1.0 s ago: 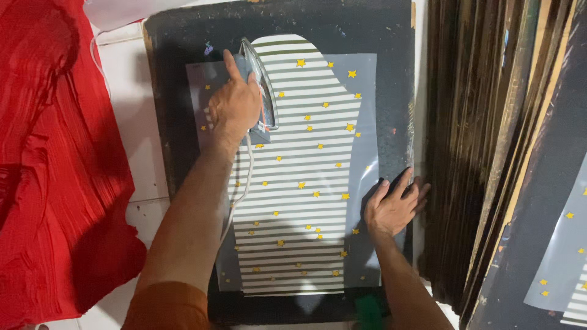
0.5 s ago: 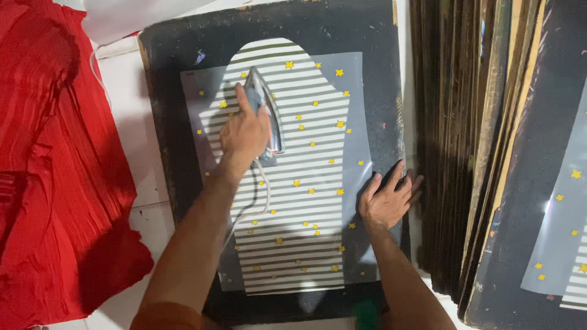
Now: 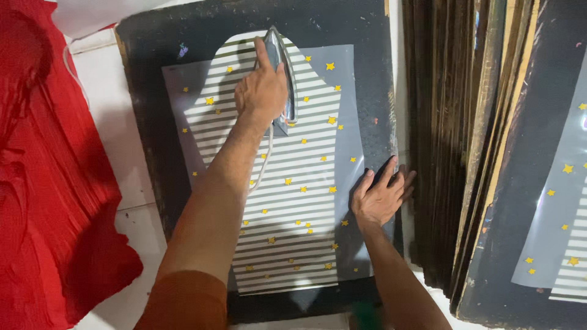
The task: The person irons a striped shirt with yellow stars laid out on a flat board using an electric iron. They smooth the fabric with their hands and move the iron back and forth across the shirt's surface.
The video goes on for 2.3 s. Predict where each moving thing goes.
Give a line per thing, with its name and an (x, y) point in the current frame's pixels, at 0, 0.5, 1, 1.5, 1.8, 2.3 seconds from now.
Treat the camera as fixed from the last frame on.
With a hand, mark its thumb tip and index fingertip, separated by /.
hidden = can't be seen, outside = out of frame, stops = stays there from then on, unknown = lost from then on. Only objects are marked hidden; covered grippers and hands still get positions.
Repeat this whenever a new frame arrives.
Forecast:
silver electric iron: (278, 81) (291, 108) (302, 89) (304, 92) (319, 124) (333, 119)
left hand: (281, 66)/(258, 40) (293, 98)/(269, 72) (304, 75)/(278, 51) (305, 78)/(280, 52) (323, 119)/(300, 92) (337, 115)/(318, 85)

